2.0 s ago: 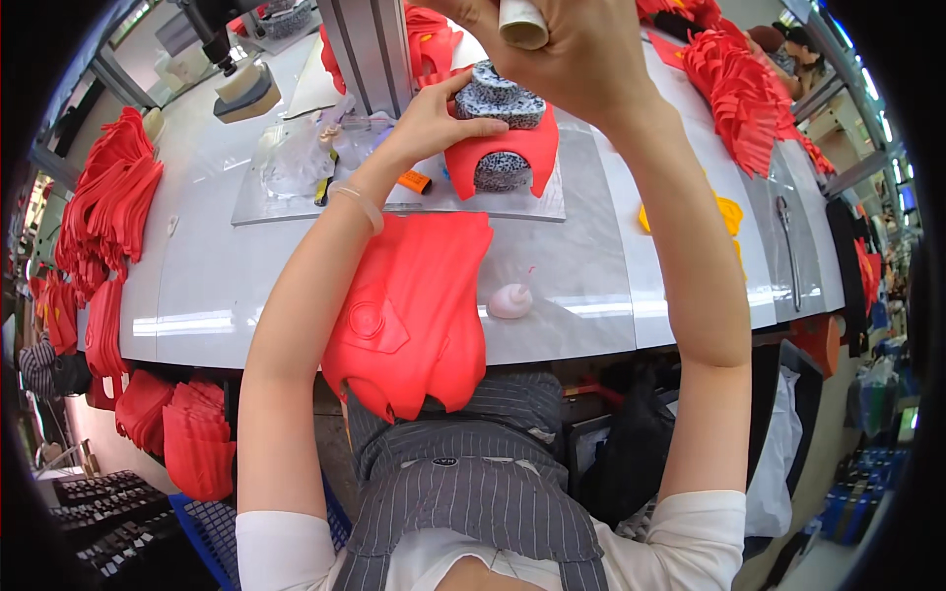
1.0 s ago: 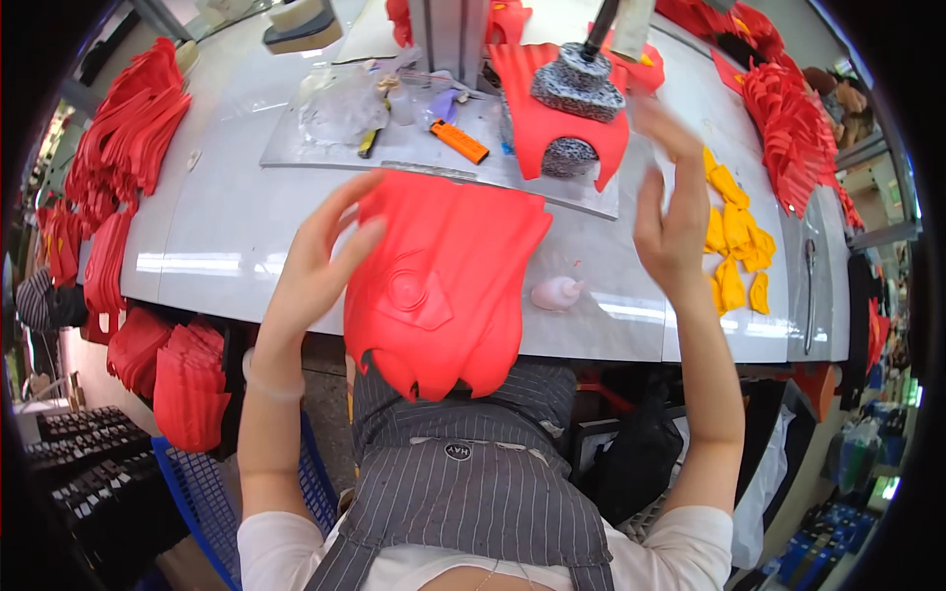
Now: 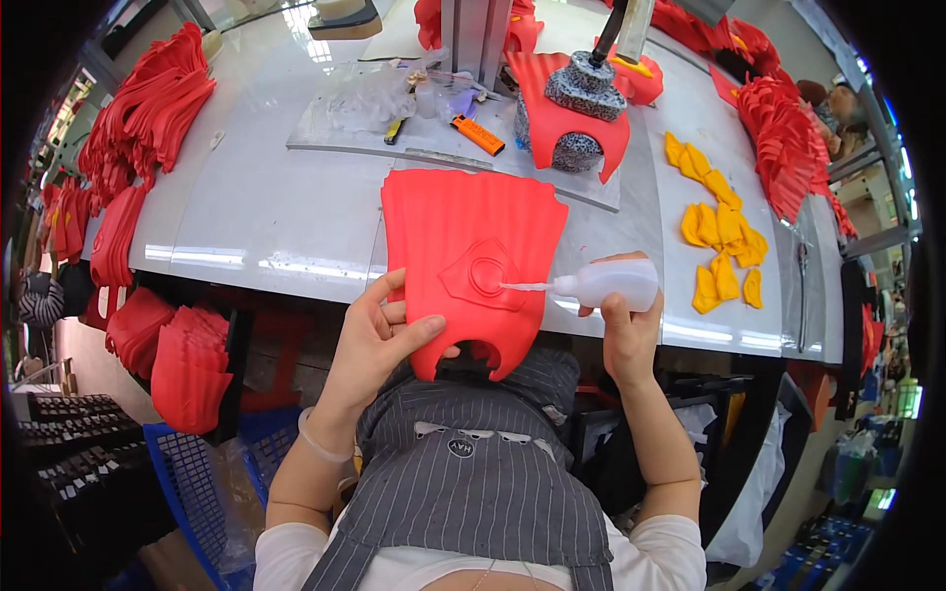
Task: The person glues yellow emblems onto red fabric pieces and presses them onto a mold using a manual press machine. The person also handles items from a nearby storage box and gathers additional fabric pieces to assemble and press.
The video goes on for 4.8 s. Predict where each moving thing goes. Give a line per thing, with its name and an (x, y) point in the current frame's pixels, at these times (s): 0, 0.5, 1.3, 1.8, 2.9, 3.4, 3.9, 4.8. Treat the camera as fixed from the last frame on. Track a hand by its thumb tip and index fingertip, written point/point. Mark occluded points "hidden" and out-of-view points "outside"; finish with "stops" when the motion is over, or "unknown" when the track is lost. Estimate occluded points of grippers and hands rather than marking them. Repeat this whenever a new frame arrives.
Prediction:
red fabric cape: (476, 266) (472, 266) (475, 252) (455, 270) (457, 279) (462, 281) (485, 270) (473, 205)
yellow shield emblem: hidden hidden hidden (702, 226) (446, 328) (451, 330) (490, 327) (495, 271)
small plastic glue bottle: (609, 284) (572, 286) (577, 245) (574, 253) stops
left hand: (441, 320)/(431, 275) (431, 313)/(425, 272) (445, 308)/(436, 271) (416, 330)/(412, 280) (407, 364)/(404, 317) (418, 350)/(415, 311) (459, 352)/(451, 302) (463, 293)/(451, 223)
right hand: (597, 292)/(603, 272) (532, 305)/(562, 272) (579, 268)/(589, 235) (694, 227)/(700, 212) (478, 345)/(477, 306) (483, 349)/(487, 313) (518, 364)/(543, 265) (512, 305)/(549, 191)

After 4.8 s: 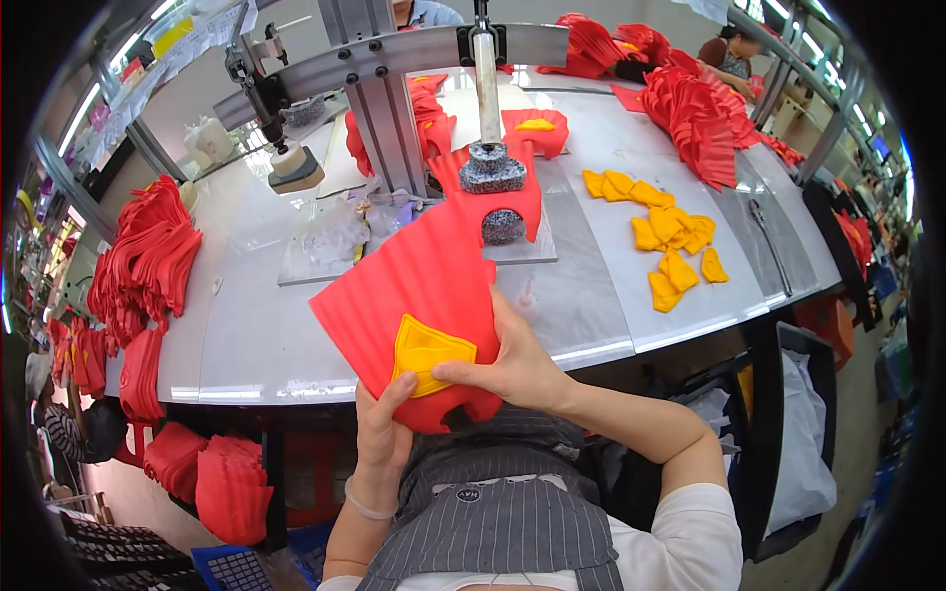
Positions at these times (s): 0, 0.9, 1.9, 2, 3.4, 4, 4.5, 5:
red fabric cape with yellow emblem: (495, 199) (495, 199) (476, 194) (494, 183) (542, 134) stops
red fabric cape: (417, 310) (384, 285) (367, 241) (368, 236) (504, 190) (492, 198) stops
yellow shield emblem: (429, 355) (384, 316) (370, 238) (373, 233) (508, 184) (489, 182) (494, 182) hidden
left hand: (410, 375)/(397, 331) (363, 338)/(365, 301) (340, 259)/(356, 247) (341, 254)/(356, 242) (495, 181)/(475, 165) (479, 188)/(445, 180) (447, 147)/(432, 146) (438, 127)/(457, 133)
right hand: (440, 374)/(447, 288) (534, 134)/(546, 128) (494, 162)/(523, 140) (513, 153)/(538, 140) (526, 213)/(543, 197) (512, 205)/(537, 184) outside (418, 78)/(435, 68)

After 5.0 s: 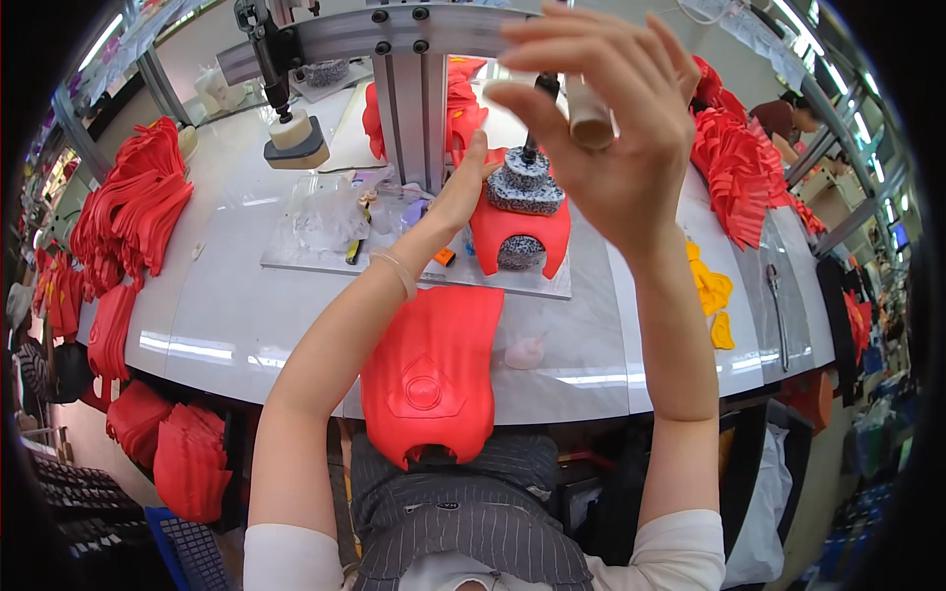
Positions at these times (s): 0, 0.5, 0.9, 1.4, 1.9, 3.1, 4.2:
red fabric cape: (430, 375) (430, 375) (421, 383) (418, 402) (407, 398) (397, 401) (417, 390)
small plastic glue bottle: (525, 353) (525, 353) (517, 361) (514, 394) (513, 406) (493, 408) (533, 351)
white press lever handle: (588, 115) (548, 133) stops
left hand: (482, 130)/(498, 137) (457, 160)/(455, 162) (411, 439)/(365, 374) (418, 458)/(374, 407) (350, 446)/(322, 397) (373, 437)/(364, 403) (373, 420)/(367, 390)
right hand: (503, 77)/(530, 70) (518, 160)/(514, 144) (537, 370)/(526, 338) (521, 392)/(503, 373) (525, 405)/(504, 378) (468, 428)/(483, 403) (742, 366)/(773, 319)

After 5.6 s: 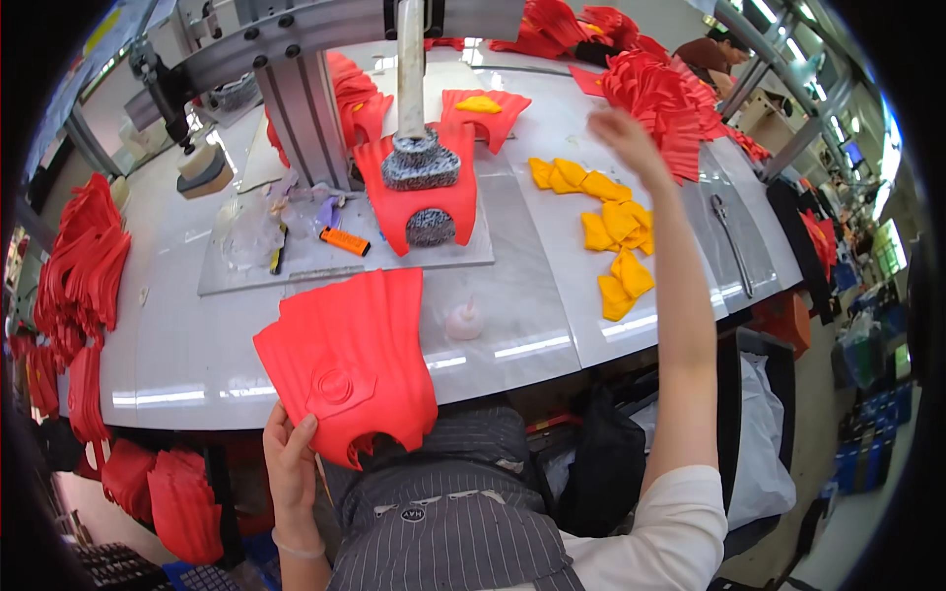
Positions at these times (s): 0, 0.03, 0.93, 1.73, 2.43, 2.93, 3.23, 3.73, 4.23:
red fabric cape: (340, 377) (343, 373) (325, 389) (310, 417) (308, 406) (313, 368) (318, 355) (304, 351) (319, 324)
yellow shield emblem: hidden hidden (554, 250) (330, 439) (331, 426) (343, 423) (346, 413) (302, 397) (317, 359)
white press lever handle: (411, 71) (411, 71) (411, 71) (411, 71) (411, 71) (411, 71) (411, 71) (411, 71) outside
left hand: (309, 417)/(303, 385) (312, 414)/(306, 382) (315, 441)/(295, 398) (321, 467)/(301, 419) (317, 452)/(304, 411) (330, 451)/(300, 405) (331, 442)/(309, 387) (283, 430)/(285, 375) (291, 388)/(300, 343)
right hand: (619, 125)/(619, 120) (590, 136)/(590, 131) (564, 238)/(555, 222) (323, 438)/(314, 415) (348, 409)/(349, 375) (370, 437)/(361, 363) (368, 425)/(363, 342) (397, 252)/(429, 201) outside

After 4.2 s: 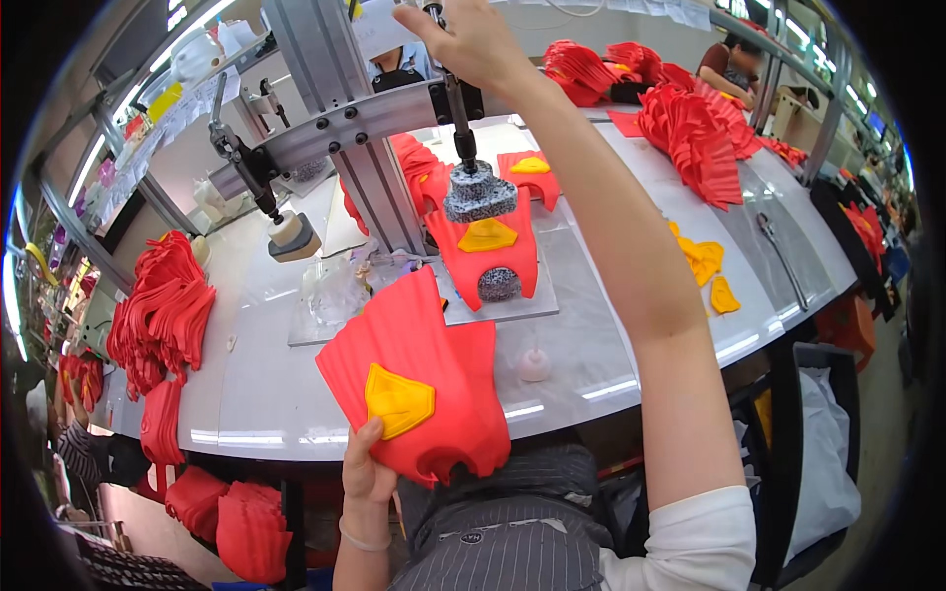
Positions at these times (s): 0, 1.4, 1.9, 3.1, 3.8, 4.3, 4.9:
red fabric cape: (485, 248) (530, 158) (608, 168) (616, 237) (616, 282) (618, 289) (616, 274)
red fabric cape: (399, 372) (397, 318) (390, 323) (388, 338) stops
yellow shield emblem: (486, 235) (523, 147) hidden hidden hidden hidden hidden
yellow shield emblem: (398, 400) (391, 337) (381, 340) (364, 347) (371, 347) stops
left hand: (375, 422)/(382, 389) (369, 348)/(372, 328) (356, 356)/(366, 338) stops
right hand: (421, 12)/outside (552, 139)/(553, 140) (639, 197)/(639, 193) (654, 293)/(658, 287) (663, 302)/(673, 309) (663, 297)/(677, 299) (665, 278)/(678, 289)

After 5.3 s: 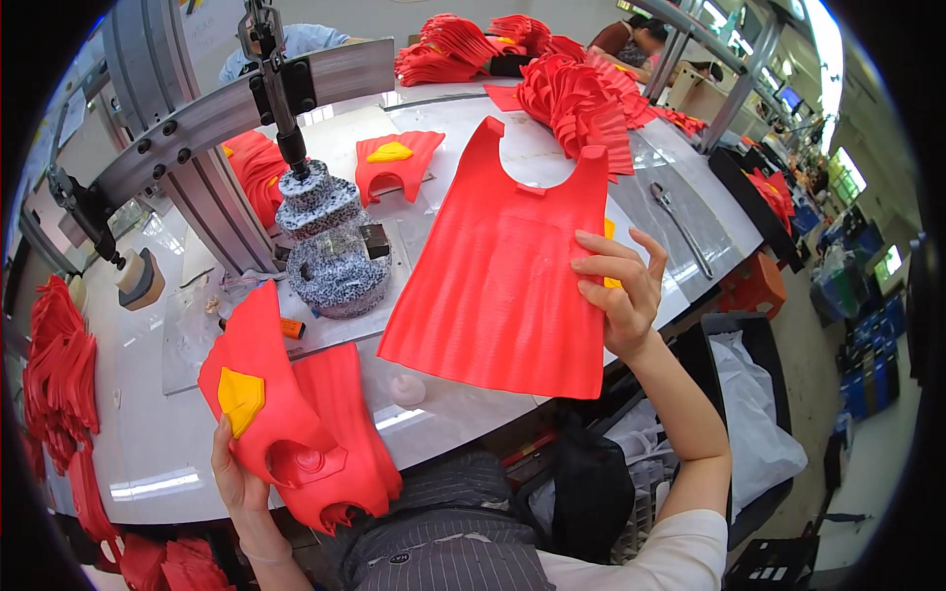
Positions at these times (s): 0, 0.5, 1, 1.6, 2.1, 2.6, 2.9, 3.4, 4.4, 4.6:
red fabric cape: (506, 275) (590, 154) (555, 181) (474, 313) (464, 324) stops
red fabric cape: (260, 387) (260, 383) (260, 388) (252, 398) (256, 407) stops
yellow shield emblem: hidden (552, 208) (533, 231) hidden hidden hidden hidden hidden hidden hidden
left hand: (222, 420)/(233, 395) (222, 419)/(234, 394) (221, 421)/(233, 396) (220, 434)/(232, 410) stops
right hand: (567, 285)/(592, 291) (600, 237)/(617, 200) (585, 256)/(606, 218) (501, 303)/(484, 299) (341, 235)/(326, 223) (338, 232)/(330, 222) (316, 244)/(313, 216) (323, 245)/(315, 212) (336, 238)/(330, 228) (341, 241)/(338, 237)

